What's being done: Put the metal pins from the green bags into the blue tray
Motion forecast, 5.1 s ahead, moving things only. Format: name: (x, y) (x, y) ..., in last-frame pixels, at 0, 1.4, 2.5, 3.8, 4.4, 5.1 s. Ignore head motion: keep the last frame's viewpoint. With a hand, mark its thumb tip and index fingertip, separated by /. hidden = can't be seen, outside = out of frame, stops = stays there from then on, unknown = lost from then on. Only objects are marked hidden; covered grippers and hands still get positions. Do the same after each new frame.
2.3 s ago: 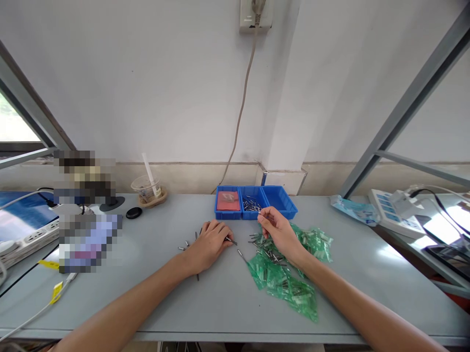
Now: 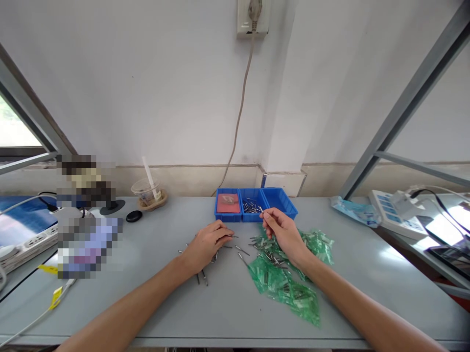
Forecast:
metal pin: (261, 210) (261, 209) (253, 219) (261, 213) hidden hidden
right hand: (264, 211)/(262, 219) (264, 212)/(262, 220) (256, 223)/(260, 224) (264, 212)/(266, 227) (255, 220)/(253, 219) (247, 244)/(250, 249)

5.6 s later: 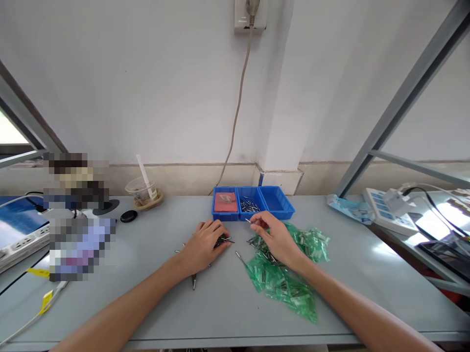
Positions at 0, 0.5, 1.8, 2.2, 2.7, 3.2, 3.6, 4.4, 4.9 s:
metal pin: (248, 221) (251, 218) (255, 212) hidden hidden hidden hidden hidden hidden
metal pin: (240, 257) (240, 257) (240, 257) (240, 257) (242, 250) (252, 222) (254, 220) (258, 220) (256, 212)
bunch of metal pins: (217, 244) (217, 244) (217, 244) (217, 244) (217, 244) (214, 247) (210, 249) (232, 245) (233, 246)
left hand: (231, 241)/(228, 239) (230, 242)/(230, 241) (230, 242)/(228, 243) (231, 242)/(229, 242) (230, 239)/(227, 240) (230, 261)/(232, 233) (212, 282)/(208, 236) (243, 252)/(242, 237) (243, 253)/(248, 239)
right hand: (254, 223)/(252, 224) (257, 218)/(254, 226) (257, 216)/(257, 221) (252, 221)/(256, 218) (249, 249)/(252, 255) (257, 224)/(258, 230) (258, 222)/(259, 229) (261, 214)/(261, 220) (261, 214)/(257, 213)

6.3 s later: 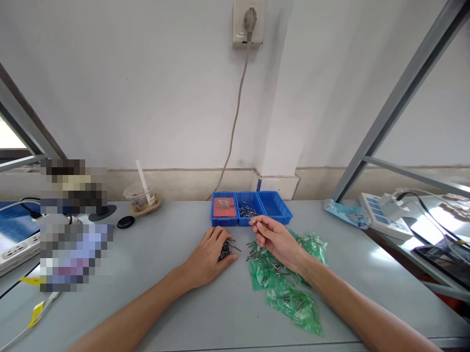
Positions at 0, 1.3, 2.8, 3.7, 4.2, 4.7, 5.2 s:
metal pin: hidden hidden (243, 250) (255, 222) (260, 218) (256, 224) (256, 218)
right hand: (257, 222)/(253, 225) (261, 214)/(262, 228) (247, 247)/(251, 251) (260, 222)/(254, 225) (262, 217)/(271, 233) (261, 219)/(262, 225) (260, 218)/(257, 226)

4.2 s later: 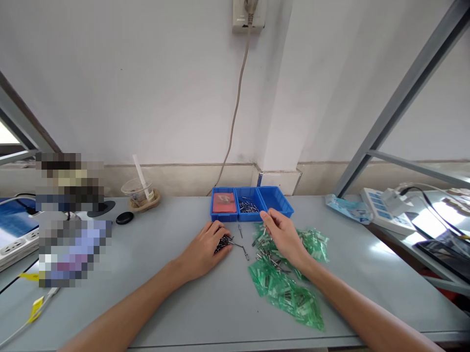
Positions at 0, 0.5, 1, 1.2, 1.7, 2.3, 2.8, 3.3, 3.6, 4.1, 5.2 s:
left hand: (230, 246)/(232, 239) (230, 246)/(232, 239) (232, 249)/(238, 233) (242, 265)/(243, 236) (242, 260)/(253, 251) (240, 261)/(238, 253) (235, 252)/(232, 248) (234, 252)/(238, 244) (235, 252)/(232, 248) (226, 253)/(229, 250) (228, 249)/(234, 237)
right hand: (263, 212)/(272, 228) (261, 215)/(262, 221) (260, 213)/(257, 222) (257, 215)/(257, 221) (258, 216)/(257, 221) (255, 219)/(254, 222) (257, 218)/(254, 221) stops

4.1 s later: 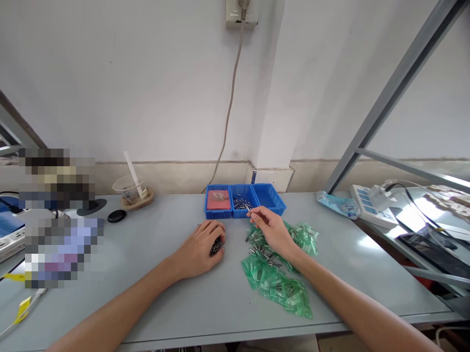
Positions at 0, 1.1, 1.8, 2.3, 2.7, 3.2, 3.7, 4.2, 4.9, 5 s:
left hand: (220, 248)/(223, 246) (222, 245)/(229, 233) (223, 241)/(230, 238) (223, 239)/(232, 231) (229, 247)/(232, 234) (225, 244)/(232, 232) (226, 244)/(232, 232) (225, 244)/(232, 232) (225, 243)/(228, 228) (225, 243)/(229, 228)

